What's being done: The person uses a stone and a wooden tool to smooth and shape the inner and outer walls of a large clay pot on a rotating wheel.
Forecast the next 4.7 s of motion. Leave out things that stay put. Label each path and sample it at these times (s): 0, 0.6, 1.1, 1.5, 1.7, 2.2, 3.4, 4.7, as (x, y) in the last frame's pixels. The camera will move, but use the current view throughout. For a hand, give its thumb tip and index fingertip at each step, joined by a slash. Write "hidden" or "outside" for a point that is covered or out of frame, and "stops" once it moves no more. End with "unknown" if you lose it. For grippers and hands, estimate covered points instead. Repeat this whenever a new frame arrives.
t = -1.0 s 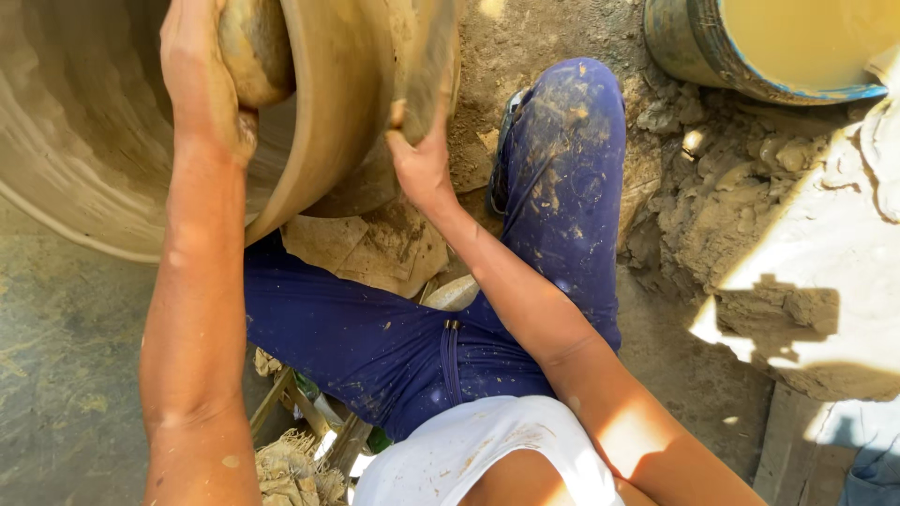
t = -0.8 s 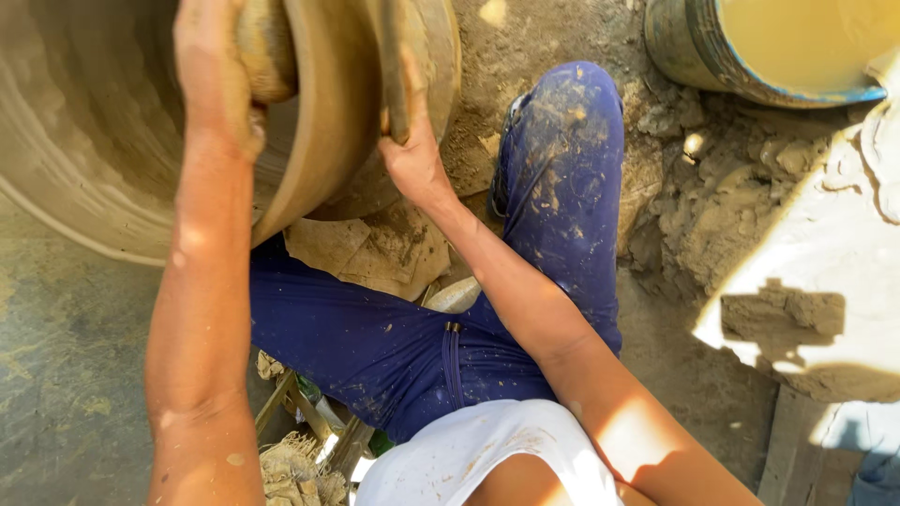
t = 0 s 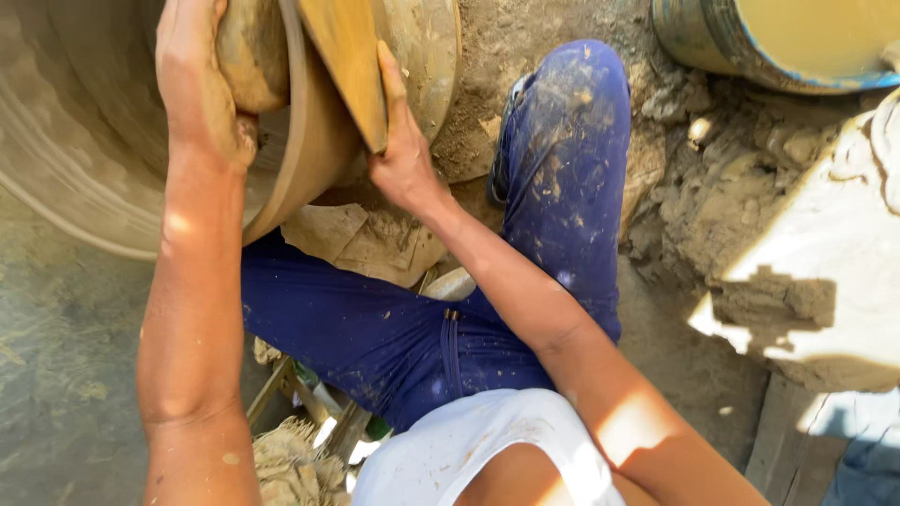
round smooth stone: (255, 53) (263, 56) (254, 60) (252, 62) (256, 57) (252, 60) (272, 75) (277, 81)
flat wooden paddle: (349, 59) (360, 63) (439, 66) (351, 72) (363, 65) (437, 79) (430, 90) (382, 80)
large clay pot: (162, 91) (167, 91) (163, 87) (168, 97) (167, 86) (185, 102) (201, 113) (200, 108)
left hand: outside outside outside outside outside (176, 5)/outside (232, 26)/(253, 35) (245, 23)/(259, 15)
right hand: (388, 141)/(410, 62) (390, 141)/(411, 72) (389, 150)/(403, 94) (394, 161)/(411, 72) (395, 156)/(410, 72) (397, 148)/(421, 69) (399, 154)/(420, 76) (402, 141)/(436, 67)

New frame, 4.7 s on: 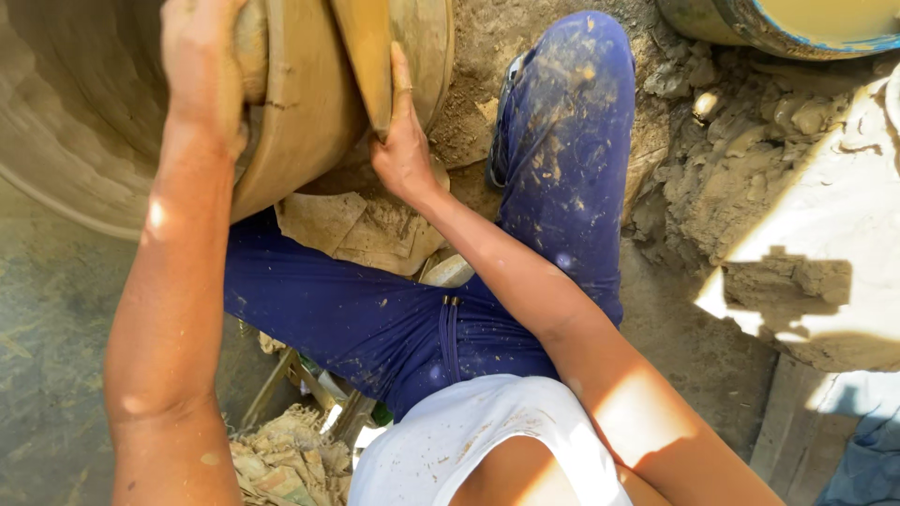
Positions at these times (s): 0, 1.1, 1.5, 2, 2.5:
round smooth stone: (250, 51) (221, 24) (103, 39) (78, 324) (328, 254)
flat wooden paddle: (366, 56) (421, 29) (367, 5) (441, 11) outside
large clay pot: (162, 77) (133, 67) (63, 42) stops
left hand: outside outside outside (5, 347)/(18, 322) (304, 240)/(307, 236)
right hand: (387, 123)/(423, 43) (391, 106)/(425, 28) (388, 109)/(408, 21) (416, 107)/(433, 55) (404, 90)/(410, 53)

